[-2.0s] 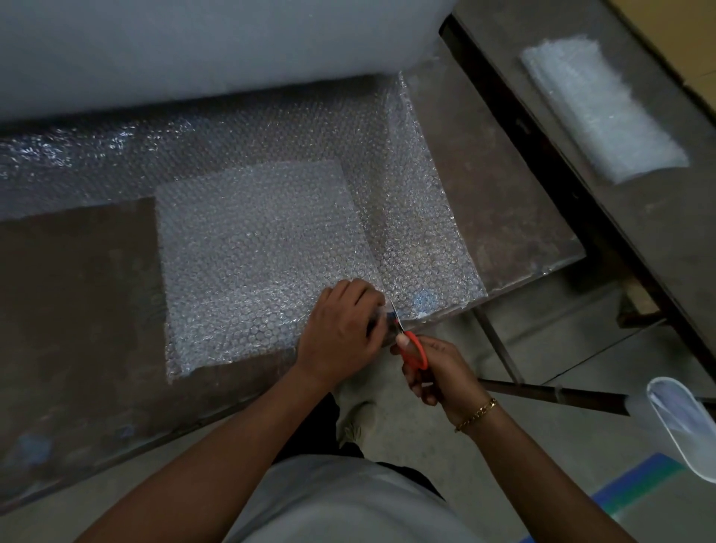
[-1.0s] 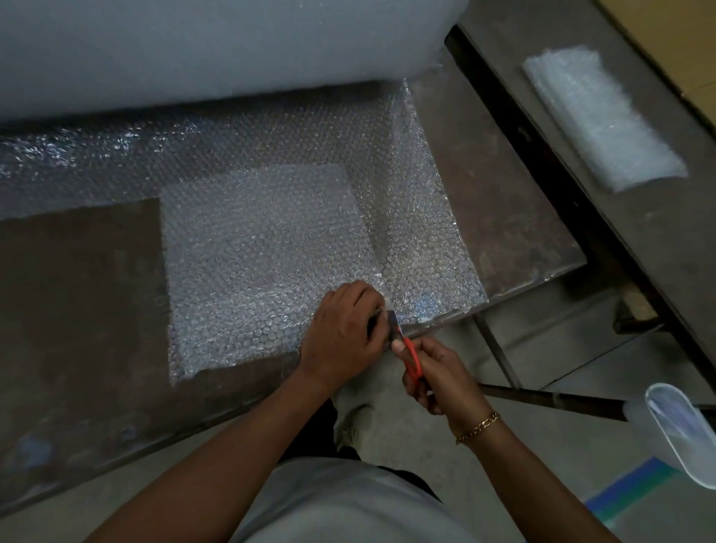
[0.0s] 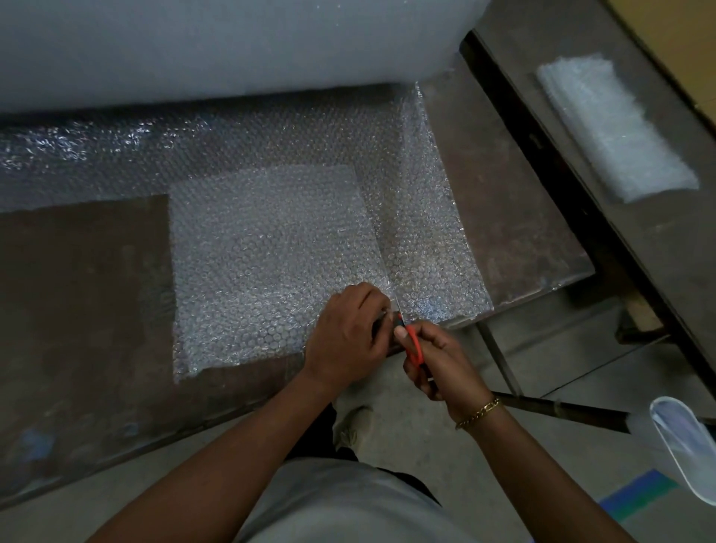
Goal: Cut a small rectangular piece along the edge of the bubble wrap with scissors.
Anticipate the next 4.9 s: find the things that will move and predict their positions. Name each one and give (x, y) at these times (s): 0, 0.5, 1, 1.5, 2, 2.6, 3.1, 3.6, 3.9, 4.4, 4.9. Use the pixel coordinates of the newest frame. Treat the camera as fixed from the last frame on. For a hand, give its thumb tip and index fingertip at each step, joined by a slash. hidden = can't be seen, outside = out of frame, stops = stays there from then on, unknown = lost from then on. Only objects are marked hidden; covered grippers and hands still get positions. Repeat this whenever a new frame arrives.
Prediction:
red-handled scissors: (412, 340) (410, 340) (410, 334) (408, 329) (408, 330) (407, 322) (406, 323) (407, 313) (404, 312) (401, 309) (401, 307)
left hand: (386, 314)/(382, 310) (389, 320)/(381, 292) (384, 312)/(379, 304) (385, 313)/(381, 300) (385, 312)/(382, 297) (381, 313)/(382, 296) (380, 314)/(383, 297) (379, 314)/(383, 294) (377, 313)/(383, 293) (374, 311)/(380, 288) (372, 309)/(379, 289)
right hand: (398, 330)/(398, 346) (397, 335)/(396, 348) (398, 325)/(398, 344) (397, 319)/(396, 337) (395, 323)/(397, 339) (396, 312)/(397, 332) (392, 315)/(394, 329) (392, 304)/(396, 326) (391, 301)/(391, 322) (388, 296)/(386, 317) (386, 295)/(390, 318)

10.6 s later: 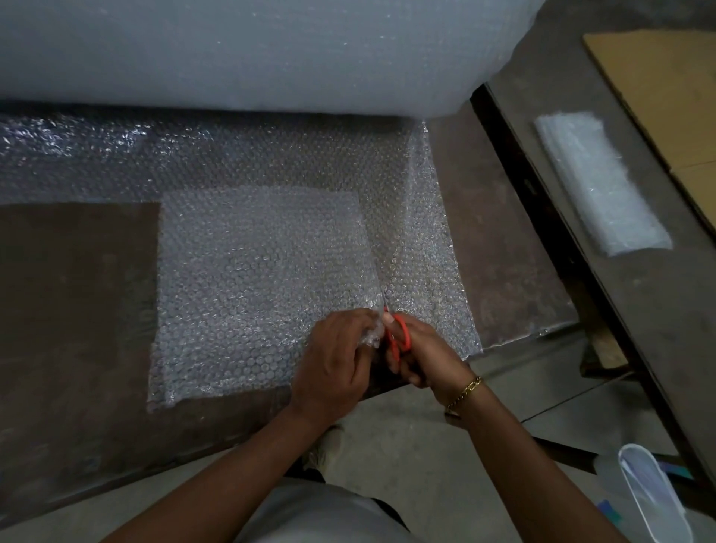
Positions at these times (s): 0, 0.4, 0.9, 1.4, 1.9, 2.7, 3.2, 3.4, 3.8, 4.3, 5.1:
red-handled scissors: (395, 327) (394, 330) (392, 324) (391, 317) (396, 324) (391, 309) (392, 313) (396, 317) (389, 303) (388, 304) (403, 332)
left hand: (361, 345)/(372, 323) (362, 343)/(373, 321) (361, 342)/(370, 319) (362, 343)/(372, 322) (362, 344)/(374, 321) (362, 342)/(372, 321) (362, 343)/(370, 319) (360, 344)/(370, 320) (362, 343)/(372, 320) (361, 343)/(370, 321) (384, 306)/(377, 296)
right hand: (384, 309)/(383, 336) (380, 324)/(386, 341) (382, 307)/(377, 331) (378, 304)/(376, 326) (386, 308)/(386, 334) (379, 296)/(382, 319) (379, 303)/(379, 322) (385, 304)/(383, 328) (377, 287)/(376, 312) (373, 297)/(375, 314) (402, 308)/(373, 335)

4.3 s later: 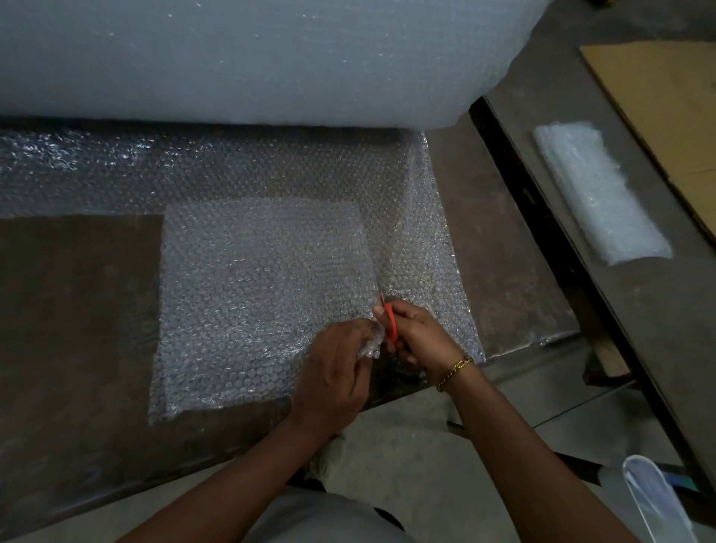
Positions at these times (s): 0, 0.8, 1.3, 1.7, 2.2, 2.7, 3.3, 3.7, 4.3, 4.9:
red-handled scissors: (388, 315) (403, 343) (384, 336) (376, 344) (383, 323) (376, 301) (378, 299) (381, 301) (377, 296) (374, 299)
bubble wrap sheet: (265, 303) (267, 310) (263, 298) (260, 293) (257, 290) stops
left hand: (362, 354)/(371, 332) (384, 317)/(377, 307) (380, 287)/(367, 277) (379, 297)/(366, 276) (364, 285)/(359, 281) (365, 290)/(363, 282) (363, 291)/(360, 279) stops
right hand: (374, 307)/(376, 324) (402, 320)/(373, 346) (384, 318)/(348, 322) (374, 325)/(345, 332) (372, 304)/(368, 331) (364, 279)/(361, 309) (361, 288)/(363, 304) (369, 289)/(371, 299) (364, 285)/(365, 302) (362, 290)/(362, 305)

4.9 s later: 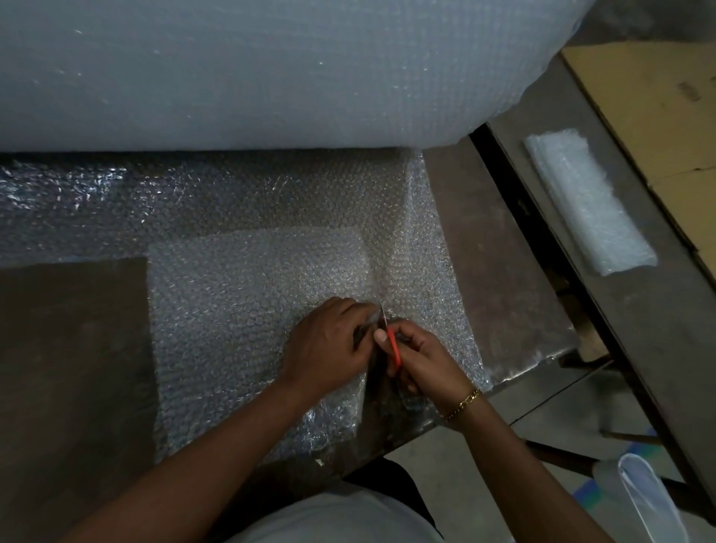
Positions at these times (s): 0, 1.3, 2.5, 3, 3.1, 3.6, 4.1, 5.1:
red-handled scissors: (390, 339) (393, 328) (396, 334) (391, 320) (390, 322) (388, 320) (395, 332) (387, 311)
left hand: (372, 329)/(372, 310) (371, 328)/(368, 295) (366, 331)/(367, 302) (367, 329)/(369, 304) (368, 328)/(369, 304) (369, 330)/(370, 303) (366, 331)/(367, 305) (367, 327)/(369, 297)
right hand: (378, 332)/(377, 345) (379, 315)/(381, 335) (381, 322)/(385, 344) (376, 306)/(378, 330) (376, 308)/(378, 331) (374, 313)/(376, 329) (380, 318)/(382, 335) (372, 294)/(373, 319)

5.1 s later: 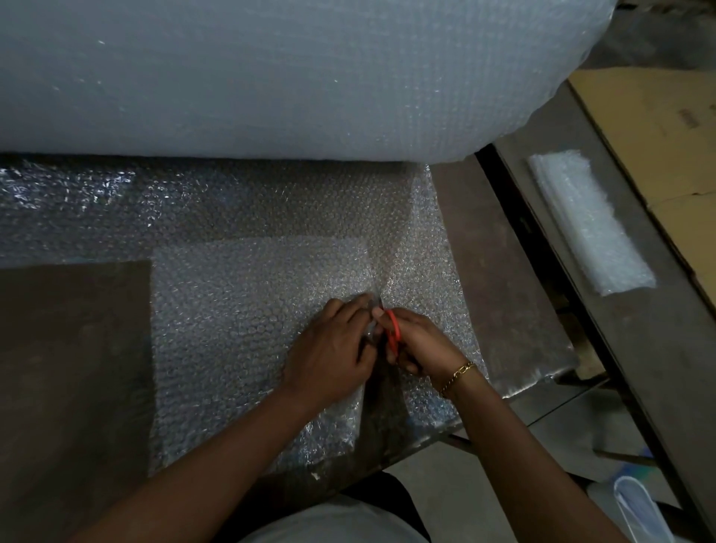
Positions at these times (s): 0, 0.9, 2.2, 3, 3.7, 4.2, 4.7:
red-handled scissors: (389, 324) (393, 323) (390, 317) (388, 309) (387, 309) (386, 301) (386, 303)
right hand: (375, 306)/(375, 331) (379, 303)/(377, 330) (376, 303)/(376, 323) (371, 294)/(373, 315) (372, 302)/(374, 320) (369, 285)/(374, 310) (371, 296)/(370, 309)

